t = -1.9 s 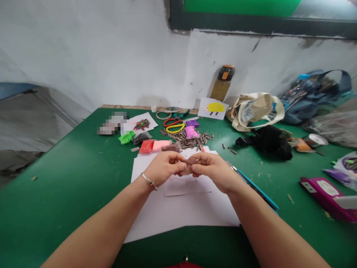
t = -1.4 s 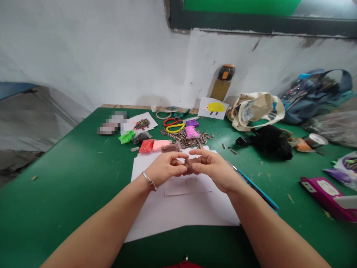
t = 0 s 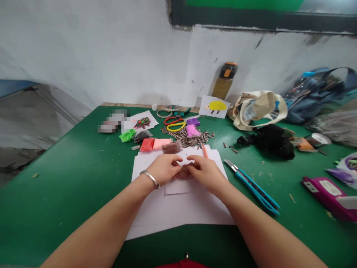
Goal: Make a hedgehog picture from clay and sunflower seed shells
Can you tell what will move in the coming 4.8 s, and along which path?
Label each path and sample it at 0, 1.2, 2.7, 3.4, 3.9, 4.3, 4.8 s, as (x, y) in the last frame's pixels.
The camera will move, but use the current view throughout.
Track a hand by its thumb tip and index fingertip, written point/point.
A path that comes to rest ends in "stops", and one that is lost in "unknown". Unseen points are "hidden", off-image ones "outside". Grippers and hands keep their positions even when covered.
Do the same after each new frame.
flattened piece of brown clay: (185, 170) (188, 165) (187, 167) (185, 165) (185, 164) stops
left hand: (180, 169)/(184, 163) (185, 166)/(187, 165) (188, 161)/(187, 165) (188, 158)/(187, 161) (188, 156)/(187, 161) stops
right hand: (190, 166)/(186, 160) (190, 163)/(185, 160) (187, 167)/(184, 169) (186, 169)/(190, 172) (185, 173)/(189, 175) (185, 170)/(184, 168) (186, 169)/(181, 165)

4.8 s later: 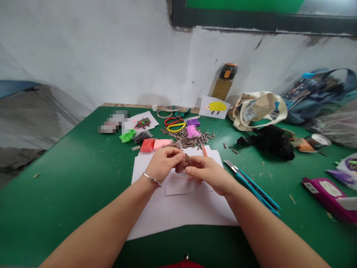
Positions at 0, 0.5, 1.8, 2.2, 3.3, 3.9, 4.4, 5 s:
flattened piece of brown clay: (183, 164) (187, 171) (184, 172) stops
left hand: (188, 154)/(185, 159) (186, 167)/(187, 161) (177, 170)/(179, 170) (178, 168)/(178, 170) (180, 172)/(182, 172) (179, 170)/(182, 166) (178, 166)/(181, 162) (179, 170)/(181, 172)
right hand: (186, 169)/(181, 166) (190, 166)/(191, 171) stops

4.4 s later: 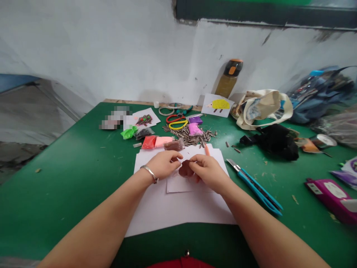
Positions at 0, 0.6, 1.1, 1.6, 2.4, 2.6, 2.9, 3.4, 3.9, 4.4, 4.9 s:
left hand: (179, 164)/(183, 160) (181, 168)/(182, 169) (183, 169)/(185, 169) (182, 169)/(183, 168) (181, 171)/(183, 173) (181, 172)/(185, 173) (180, 169)/(184, 170) (180, 173)/(185, 172) (180, 174)/(184, 174) (182, 177)/(181, 179) (180, 180)/(182, 181)
right hand: (191, 165)/(189, 170) (193, 165)/(190, 169) (196, 167)/(192, 171) (197, 168)/(194, 170) (197, 167)/(193, 170) (197, 167)/(193, 170) (196, 166)/(193, 168) (196, 165)/(194, 167) (197, 168)/(194, 166) (195, 166)/(194, 167) (194, 176)/(183, 174)

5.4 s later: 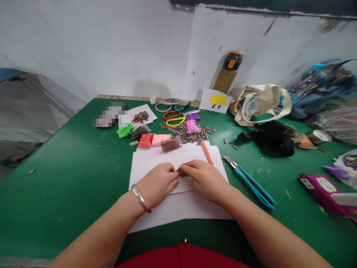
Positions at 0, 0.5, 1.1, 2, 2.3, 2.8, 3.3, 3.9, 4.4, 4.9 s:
left hand: (177, 181)/(178, 181) (174, 175)/(178, 177) (175, 174)/(180, 175) (177, 181)/(184, 177) (179, 186)/(187, 177) (180, 187)/(187, 177) (181, 188)/(186, 182) (180, 188)/(187, 180) (181, 190)/(183, 186) (180, 188)/(184, 184)
right hand: (191, 175)/(178, 171) (191, 176)/(177, 172) (189, 178)/(177, 174) (207, 181)/(187, 175) (203, 181)/(187, 174) (204, 182)/(187, 175) (204, 181)/(189, 176) (205, 182)/(190, 178) (204, 183)/(190, 181) (201, 183)/(186, 179)

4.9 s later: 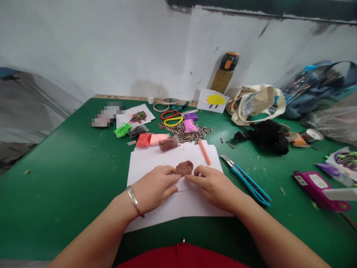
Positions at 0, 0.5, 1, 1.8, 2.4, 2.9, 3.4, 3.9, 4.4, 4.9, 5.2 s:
left hand: (177, 187)/(181, 182) (176, 177)/(180, 176) (183, 184)/(190, 174) (183, 184)/(189, 172) (183, 181)/(188, 171) (185, 180)/(188, 166) (182, 177)/(184, 168) (176, 169)/(181, 166) (176, 169)/(180, 168) (171, 170)/(180, 170) (172, 170)/(180, 169)
right hand: (198, 182)/(184, 178) (200, 177)/(185, 170) (200, 173)/(186, 165) (195, 173)/(183, 164) (199, 172)/(186, 164) (201, 172)/(188, 163) (199, 172)/(187, 161) (202, 172)/(188, 159) (203, 174)/(188, 165) (185, 194)/(179, 182) (186, 191)/(180, 179)

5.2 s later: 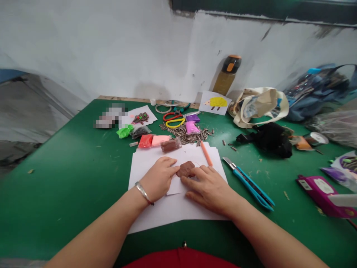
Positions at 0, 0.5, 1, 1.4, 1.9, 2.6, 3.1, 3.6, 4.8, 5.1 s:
left hand: (174, 172)/(182, 171) (173, 172)/(183, 171) (178, 173)/(184, 169) (179, 174)/(183, 171) (179, 175)/(184, 170) (194, 191)/(196, 172) (194, 189)/(194, 168) (200, 191)/(196, 164) (196, 187)/(191, 161) (196, 187)/(190, 162)
right hand: (188, 193)/(182, 181) (188, 193)/(181, 178) (199, 187)/(191, 175) (198, 185)/(192, 174) (199, 182)/(193, 171) (197, 180)/(193, 169) (195, 181)/(192, 164) (198, 183)/(195, 170) (197, 181)/(192, 163) (195, 179)/(193, 165)

